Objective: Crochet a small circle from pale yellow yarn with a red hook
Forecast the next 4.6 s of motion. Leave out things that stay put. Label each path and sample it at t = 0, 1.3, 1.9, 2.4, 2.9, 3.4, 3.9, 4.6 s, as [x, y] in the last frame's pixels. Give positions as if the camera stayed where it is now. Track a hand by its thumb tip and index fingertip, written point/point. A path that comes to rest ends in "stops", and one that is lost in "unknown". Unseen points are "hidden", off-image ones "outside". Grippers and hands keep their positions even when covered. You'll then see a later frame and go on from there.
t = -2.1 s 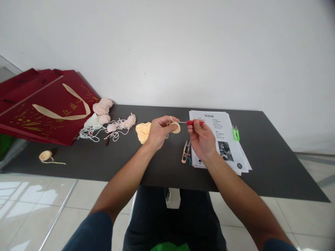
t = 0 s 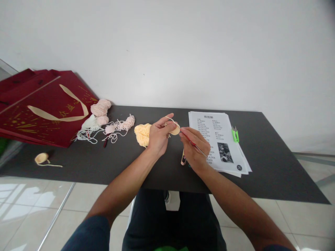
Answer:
red crochet hook: [190, 141] [198, 128] [199, 130] [199, 130] [196, 128] [190, 127] [189, 128] [199, 118]
small pale yellow crocheted circle: [175, 128] [172, 131] [167, 135] [166, 136] [166, 134] [175, 131] [177, 129] [190, 123]
left hand: [178, 124]/[174, 114] [176, 128]/[175, 116] [172, 134]/[180, 126] [169, 136]/[180, 130] [172, 134]/[178, 128] [180, 128]/[176, 113] [183, 130]/[178, 114] [174, 130]/[184, 122]
right hand: [180, 136]/[181, 130] [192, 126]/[195, 127] [192, 128]/[196, 129] [190, 131]/[195, 131] [193, 127]/[196, 128] [189, 125]/[190, 125] [183, 129]/[187, 126] [194, 118]/[198, 117]

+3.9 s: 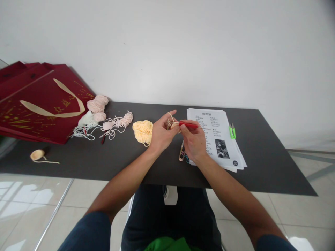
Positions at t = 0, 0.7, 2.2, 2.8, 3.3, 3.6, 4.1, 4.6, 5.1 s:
red crochet hook: [187, 125] [198, 114] [197, 117] [192, 122] [194, 119] [191, 120] [190, 120] [191, 120] [193, 120]
small pale yellow crocheted circle: [175, 125] [188, 120] [188, 123] [182, 129] [183, 123] [180, 122] [179, 124] [176, 124] [174, 124]
left hand: [182, 127]/[177, 110] [172, 127]/[183, 119] [169, 124]/[176, 111] [169, 120]/[167, 103] [173, 130]/[183, 115] [181, 121]/[179, 112] [182, 121]/[175, 109] [178, 121]/[173, 109] [177, 120]/[172, 106]
right hand: [181, 125]/[186, 122] [193, 115]/[197, 114] [193, 119]/[197, 117] [185, 125]/[189, 124] [188, 120]/[192, 119] [185, 119]/[189, 119] [184, 120]/[188, 119] [185, 119]/[188, 119] [189, 118]/[191, 119]

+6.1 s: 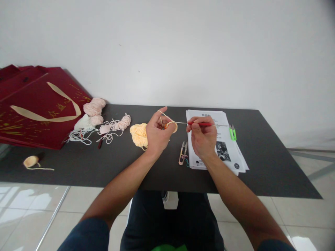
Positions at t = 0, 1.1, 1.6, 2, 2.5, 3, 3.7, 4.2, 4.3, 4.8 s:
red crochet hook: [199, 124] [188, 134] [199, 124] [198, 125] [201, 124] [193, 121] [191, 131] [191, 123] [192, 123] [196, 124]
right hand: [192, 124]/[196, 123] [179, 132]/[180, 127] [190, 124]/[194, 123] [188, 124]/[192, 124] [191, 123]/[197, 123] [190, 120]/[191, 119] [183, 128]/[183, 123] [187, 122]/[189, 121] [189, 122]/[191, 121] [190, 123]/[194, 123]

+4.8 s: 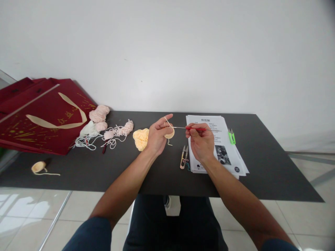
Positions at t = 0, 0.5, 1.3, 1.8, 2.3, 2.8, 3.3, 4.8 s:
red crochet hook: [195, 129] [195, 131] [192, 128] [188, 129] [189, 128] [191, 128] [197, 130] [191, 139]
left hand: [174, 129]/[172, 115] [170, 135]/[176, 123] [174, 132]/[174, 126] [178, 130]/[173, 115] [176, 129]/[170, 114] [177, 129]/[172, 115] [174, 129]/[171, 115] [171, 124]/[166, 117]
right hand: [190, 128]/[194, 128] [189, 131]/[193, 130] [190, 128]/[192, 128] [185, 127]/[186, 127] [187, 127]/[188, 127] [187, 127]/[190, 127] [189, 130]/[194, 129] [182, 138]/[182, 135]

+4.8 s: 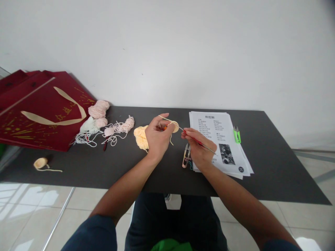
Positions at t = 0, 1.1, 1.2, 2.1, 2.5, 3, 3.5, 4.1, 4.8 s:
red crochet hook: [195, 139] [202, 131] [201, 132] [195, 127] [194, 128] [191, 143] [198, 129] [202, 132] [197, 128]
left hand: [174, 123]/[168, 115] [178, 129]/[175, 116] [177, 129]/[175, 116] [180, 130]/[179, 122] [181, 128]/[178, 115] [179, 125]/[177, 114] [181, 130]/[178, 116] [176, 131]/[178, 118] [178, 132]/[178, 126]
right hand: [186, 138]/[186, 134] [192, 130]/[196, 130] [192, 130]/[196, 131] [192, 126]/[194, 126] [191, 127]/[193, 126] [182, 141]/[182, 136] [192, 130]/[196, 128] [193, 131]/[198, 131] [194, 128]/[197, 128]

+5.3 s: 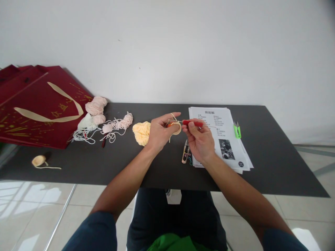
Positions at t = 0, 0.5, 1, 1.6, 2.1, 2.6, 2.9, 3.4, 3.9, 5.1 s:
red crochet hook: [192, 123] [191, 123] [198, 123] [203, 125] [198, 134] [196, 134] [199, 128] [200, 127] [190, 139] [203, 124]
left hand: [180, 125]/[180, 114] [181, 125]/[179, 112] [179, 124]/[176, 110] [178, 123]/[174, 110] [174, 122]/[171, 111] [173, 120]/[170, 112] [173, 121]/[170, 112] [173, 121]/[171, 113] [174, 120]/[168, 112] [175, 125]/[178, 115]
right hand: [189, 122]/[191, 121] [190, 121]/[190, 121] [194, 122]/[196, 123] [197, 124]/[199, 124] [190, 131]/[191, 131] [188, 132]/[188, 131] [193, 127]/[195, 126] [193, 126]/[195, 125] [183, 137]/[181, 132] [197, 123]/[201, 123]

